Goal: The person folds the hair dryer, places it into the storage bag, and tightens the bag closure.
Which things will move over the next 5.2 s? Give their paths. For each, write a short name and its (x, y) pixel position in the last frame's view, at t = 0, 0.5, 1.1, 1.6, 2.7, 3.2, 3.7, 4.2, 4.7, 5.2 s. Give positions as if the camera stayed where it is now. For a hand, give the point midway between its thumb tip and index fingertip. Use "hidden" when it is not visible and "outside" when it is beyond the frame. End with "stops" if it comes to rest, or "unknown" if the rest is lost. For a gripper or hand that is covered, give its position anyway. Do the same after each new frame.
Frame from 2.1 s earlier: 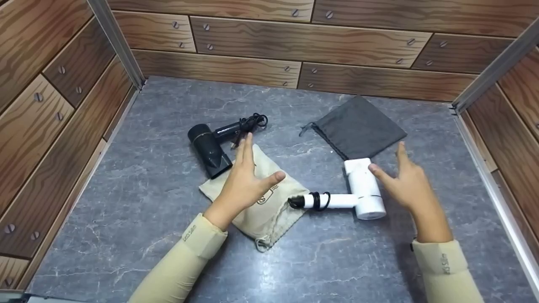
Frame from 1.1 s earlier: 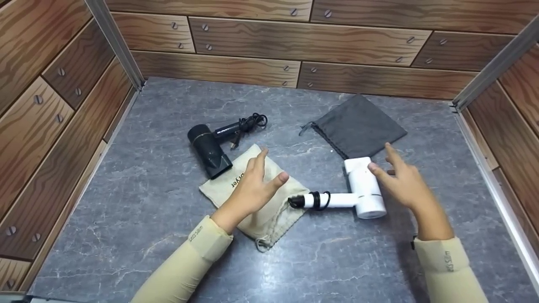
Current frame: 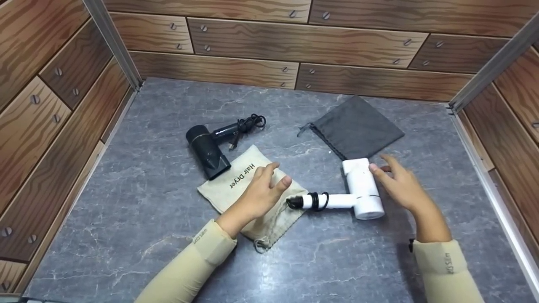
white folding hair dryer: (359, 193) (359, 193) (359, 193) (359, 193) (359, 193) (358, 192) (358, 192) (359, 193) (363, 191) (369, 187)
left hand: (292, 173) (292, 174) (296, 177) (298, 180) (314, 204) (307, 209) (306, 208) (305, 208) (309, 207) (311, 208)
right hand: (380, 163) (379, 166) (379, 166) (380, 166) (375, 171) (369, 176) (364, 186) (365, 187) (369, 186) (375, 180)

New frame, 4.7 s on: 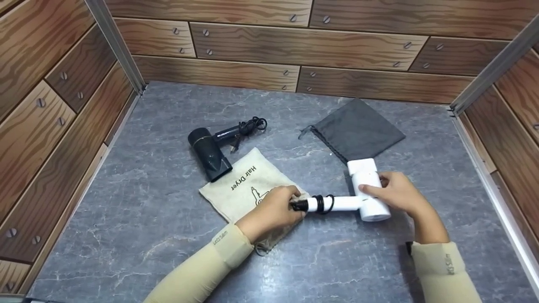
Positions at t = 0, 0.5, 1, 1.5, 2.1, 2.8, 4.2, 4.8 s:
white folding hair dryer: (364, 194) (370, 189) (369, 183) (367, 176) (364, 171) (365, 169) (360, 168) (367, 170)
left hand: (310, 209) (312, 210) (317, 199) (317, 185) (314, 177) (313, 175) (308, 162) (314, 163)
right hand: (370, 188) (376, 183) (377, 177) (377, 170) (375, 169) (377, 165) (370, 168) (375, 171)

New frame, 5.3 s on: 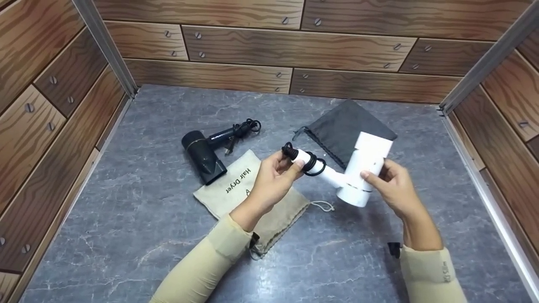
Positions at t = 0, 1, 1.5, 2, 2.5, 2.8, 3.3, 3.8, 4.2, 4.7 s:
white folding hair dryer: (358, 171) (352, 166) (355, 166) (360, 170) (340, 183) (336, 187) (333, 185) (343, 181) (346, 177) (344, 176)
left hand: (310, 161) (302, 153) (301, 156) (305, 158) (316, 160) (320, 163) (319, 162) (325, 168) (331, 179) (331, 183)
right hand: (368, 172) (363, 168) (364, 168) (368, 172) (347, 185) (345, 188) (342, 187) (351, 182) (356, 178) (353, 177)

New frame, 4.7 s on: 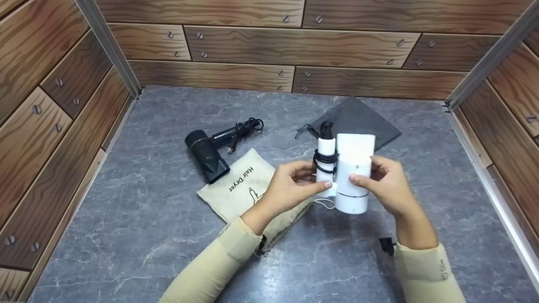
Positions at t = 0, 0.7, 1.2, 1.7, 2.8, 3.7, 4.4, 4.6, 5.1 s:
white folding hair dryer: (347, 173) (338, 174) (327, 177) (319, 181) (320, 185) (322, 184) (324, 181) stops
left hand: (333, 180) (327, 180) (316, 179) (309, 182) (310, 182) (313, 181) (316, 175) stops
right hand: (356, 174) (348, 174) (354, 162) (357, 141) (342, 155) (348, 145) (352, 143) stops

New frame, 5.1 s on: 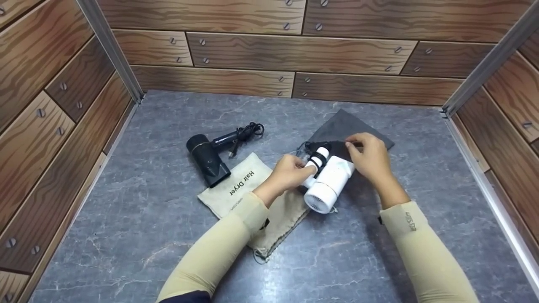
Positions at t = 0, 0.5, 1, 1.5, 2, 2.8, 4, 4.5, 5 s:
white folding hair dryer: (325, 182) (325, 175) (324, 170) (324, 170) (325, 172) (327, 176) (325, 174) (324, 177) (322, 178)
dark gray drawstring bag: (345, 135) (345, 134) (344, 134) (344, 135) (344, 136) (350, 141) (343, 139) (345, 145) (343, 150)
left hand: (318, 176) (314, 170) (316, 168) (315, 168) (318, 169) (323, 169) (320, 160) (323, 162) (326, 175)
right hand: (352, 146) (352, 148) (353, 151) (356, 152) (353, 152) (345, 157) (335, 165) (336, 165) (342, 164)

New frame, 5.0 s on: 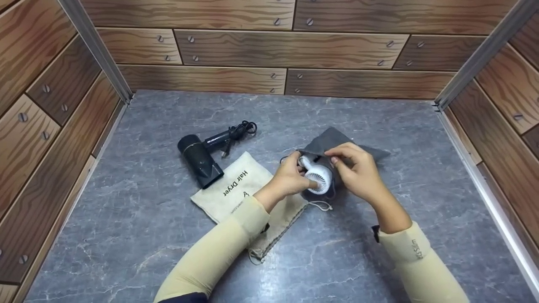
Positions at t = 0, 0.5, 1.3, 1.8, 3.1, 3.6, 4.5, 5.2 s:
dark gray drawstring bag: (336, 147) (335, 147) (333, 149) (333, 151) (334, 160) (333, 163) (333, 163) (333, 158)
left hand: (320, 172) (320, 177) (320, 167) (318, 171) (311, 174) (303, 180) (286, 174) (280, 173)
right hand: (336, 161) (336, 168) (334, 173) (338, 172) (348, 201) (365, 204) (380, 196) (388, 189)

